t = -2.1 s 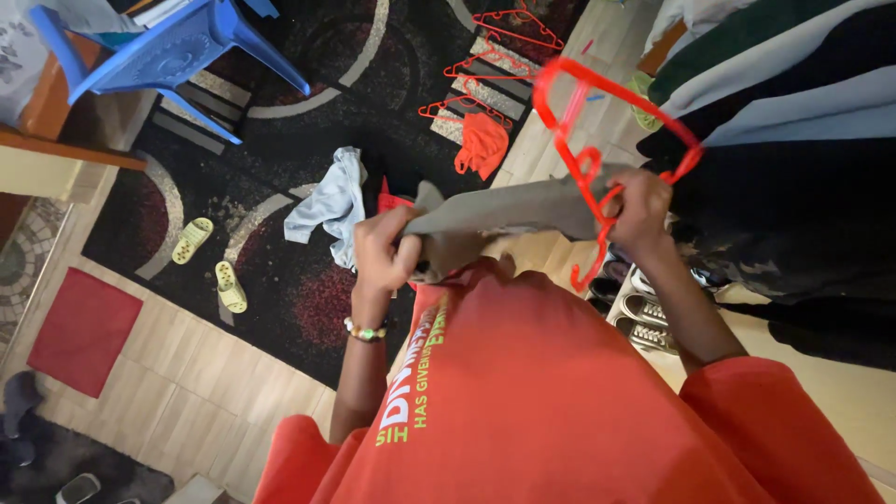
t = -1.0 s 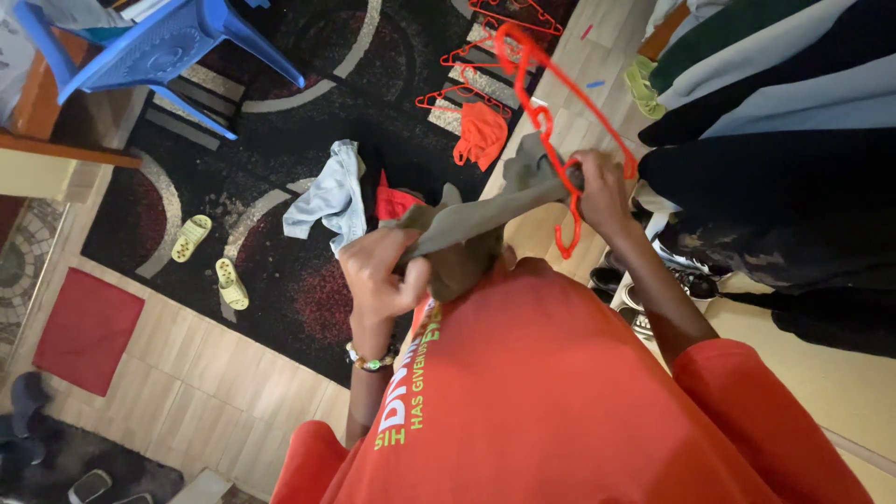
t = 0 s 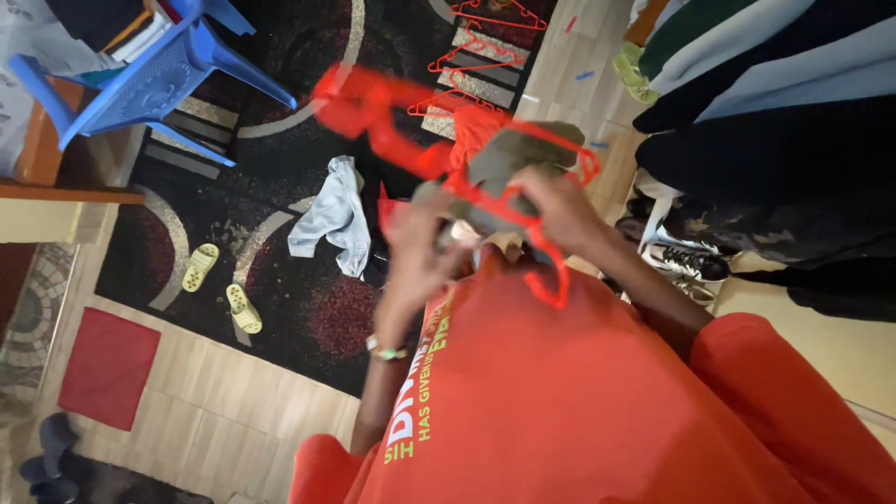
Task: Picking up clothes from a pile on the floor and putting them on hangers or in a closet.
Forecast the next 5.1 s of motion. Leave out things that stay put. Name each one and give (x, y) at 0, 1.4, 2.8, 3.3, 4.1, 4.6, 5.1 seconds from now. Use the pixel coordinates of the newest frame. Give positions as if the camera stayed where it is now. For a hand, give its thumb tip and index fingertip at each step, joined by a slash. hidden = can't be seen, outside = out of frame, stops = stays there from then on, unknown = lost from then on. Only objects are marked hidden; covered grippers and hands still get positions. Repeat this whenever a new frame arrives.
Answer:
olive green jacket: (501, 175) (533, 222) (508, 181) (537, 142) (588, 111) (631, 100) (634, 119)
red plastic hanger: (455, 168) (593, 163) (572, 225) (582, 222) (581, 177) (637, 146) (656, 138)
left hand: (465, 241)/(447, 198) (500, 235)/(492, 221) (525, 197)/(502, 184) (564, 210)/(548, 205) (525, 208)/(518, 173) (494, 187)/(490, 153) (523, 158)/(524, 119)
right hand: (529, 211)/(525, 178) (579, 227)/(604, 183) (561, 249)/(567, 252) (570, 194)/(564, 190) (589, 138)/(610, 111) (687, 99)/(667, 96) (670, 122)/(681, 107)

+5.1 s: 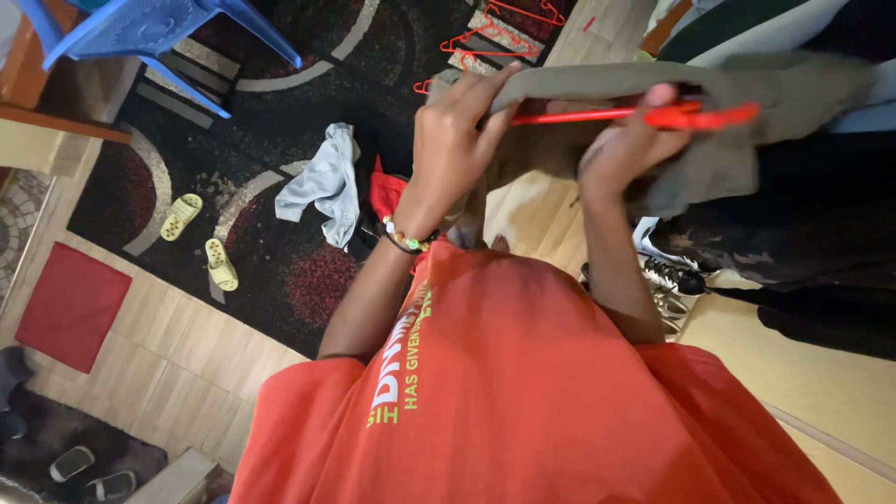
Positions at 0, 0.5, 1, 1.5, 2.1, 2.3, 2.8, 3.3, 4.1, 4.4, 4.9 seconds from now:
olive green jacket: (630, 84) (418, 139) (492, 125) (564, 142) (393, 154) (383, 151) (371, 154) (408, 160) (406, 164) (404, 162) (414, 160)
red plastic hanger: (651, 115) (563, 119) (513, 121) (502, 133) (462, 156) (450, 157) (436, 158) (459, 165) (493, 144) (477, 142) (486, 144)
left hand: (508, 106)/(514, 60) (526, 118)/(529, 66) (480, 186)/(465, 173) (467, 137)/(502, 130) (444, 158)/(441, 141) (428, 161)/(425, 145) (412, 166)/(417, 155) (414, 189)/(428, 180) (407, 169)/(438, 159) (410, 164)/(437, 152) (458, 165)/(475, 148)
right hand: (668, 98)/(681, 86) (542, 128)/(562, 107) (550, 119)/(529, 122) (554, 142)/(520, 152) (555, 164)/(543, 148) (520, 183)/(521, 160) (547, 163)/(542, 165) (620, 152)/(615, 141) (499, 158)/(535, 128) (530, 164)/(540, 143) (540, 174)/(556, 146)

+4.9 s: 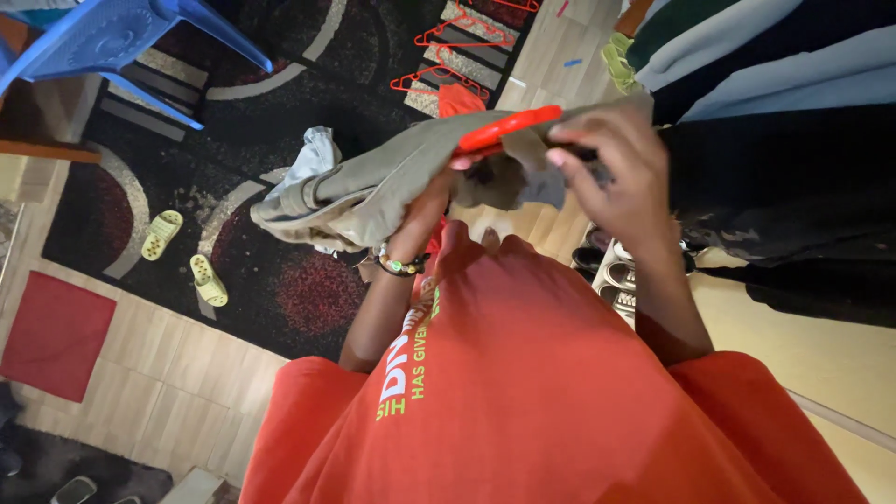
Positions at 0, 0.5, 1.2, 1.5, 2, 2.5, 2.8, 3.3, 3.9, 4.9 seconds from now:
olive green jacket: (413, 161) (431, 154) (482, 109) (509, 105) (491, 136) (481, 153) (485, 159) (491, 159) (501, 178) (402, 212)
red plastic hanger: (483, 140) (542, 134) (537, 127) (544, 135) (548, 144) (551, 151) (564, 153) (603, 145) (596, 161) (547, 181)
left hand: (456, 163)/(471, 145) (513, 142)/(519, 129) (474, 129)/(453, 101) (492, 120)/(490, 94) (464, 149)/(454, 120) (364, 125)/(365, 100) (362, 122)/(367, 110) (358, 141)/(374, 118) (412, 142)/(415, 129) (504, 195)/(512, 169)
right hand: (542, 166)/(557, 137) (535, 130)/(564, 116) (542, 101)/(571, 103) (553, 114)/(581, 118) (540, 112)/(567, 115) (543, 129)/(571, 127) (556, 133)/(590, 134) (605, 122)/(630, 126) (603, 121)/(625, 142) (501, 169)/(534, 180)

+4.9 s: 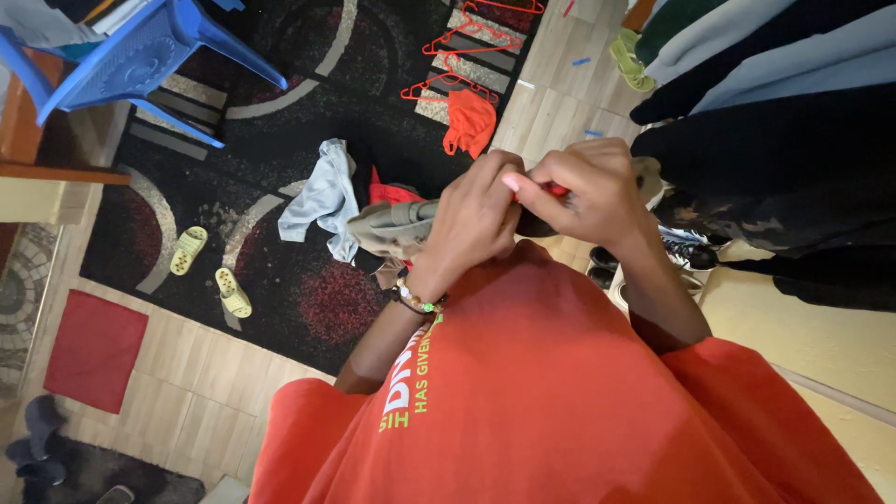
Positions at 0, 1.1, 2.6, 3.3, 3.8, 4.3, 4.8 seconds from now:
olive green jacket: (413, 224) (547, 173) (543, 203) (509, 163) (487, 179) (469, 205) (396, 201)
red plastic hanger: (556, 189) (501, 177) (482, 216) (417, 209) (393, 218) (375, 221) (220, 244)
left hand: (514, 203)/(520, 177) (501, 193)/(486, 186) (510, 218)/(487, 217) (457, 195)/(425, 206) (425, 204)/(403, 206) (401, 207)/(378, 219) (243, 210)/(252, 239)
right hand: (510, 178)/(543, 188) (531, 184)/(556, 134) (559, 217)/(570, 188) (528, 225)/(554, 176) (545, 193)/(567, 162) (532, 208)/(563, 141) (517, 198)/(523, 159)

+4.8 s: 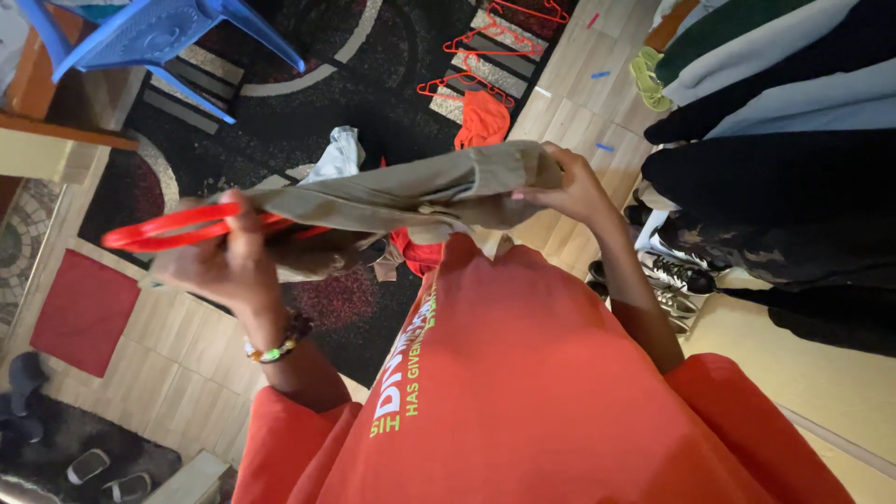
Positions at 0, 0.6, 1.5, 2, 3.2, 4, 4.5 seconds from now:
olive green jacket: (392, 193) (327, 183) (268, 188) (275, 170) (419, 168) (485, 187) (496, 214)
red plastic hanger: (210, 224) (129, 256) (133, 307) (126, 282) (337, 204) (392, 213) (429, 222)
left hand: (236, 191)/(243, 222) (66, 235)/(107, 270) outside/(60, 350) (17, 321)/(66, 331) (340, 189)/(332, 202) (403, 210)/(384, 206) (424, 225)/(414, 220)
right hand: (515, 199)/(523, 161) (499, 179)/(499, 160) (528, 212)/(531, 207) (541, 145)/(521, 161) (415, 224)/(396, 205) (380, 248)/(373, 175) (371, 240)/(363, 200)

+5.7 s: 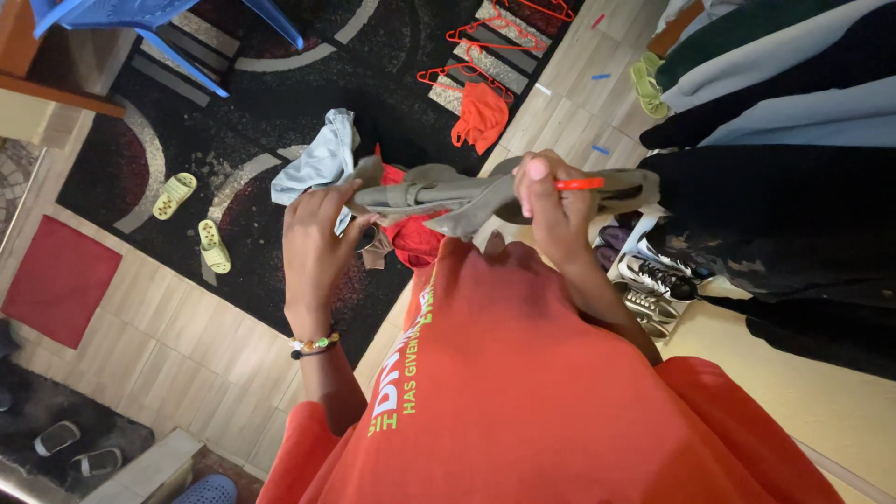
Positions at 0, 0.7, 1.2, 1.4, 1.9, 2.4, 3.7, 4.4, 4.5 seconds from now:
olive green jacket: (476, 199) (492, 202) (494, 193) (499, 190) (518, 185) (606, 191) (486, 194) (479, 162) (480, 154)
red plastic hanger: (574, 185) (601, 185) (596, 194) (599, 187) (615, 161) (539, 169) (452, 240) (428, 227) (414, 223)
left hand: (373, 216)/(357, 182) (367, 204)/(372, 184) (379, 180)/(381, 156) (392, 176)/(395, 161) (409, 176)/(411, 148) (498, 195)/(490, 183) (446, 224)/(427, 215) (431, 208)/(401, 199) (423, 202)/(390, 196)
right hand: (532, 166)/(532, 203) (573, 152)/(562, 190) (561, 159)/(557, 199) (563, 155)/(561, 196) (586, 128)/(579, 179) (496, 182)/(508, 181) (534, 192)/(545, 178) (517, 206)/(543, 157) (536, 186)/(573, 135)

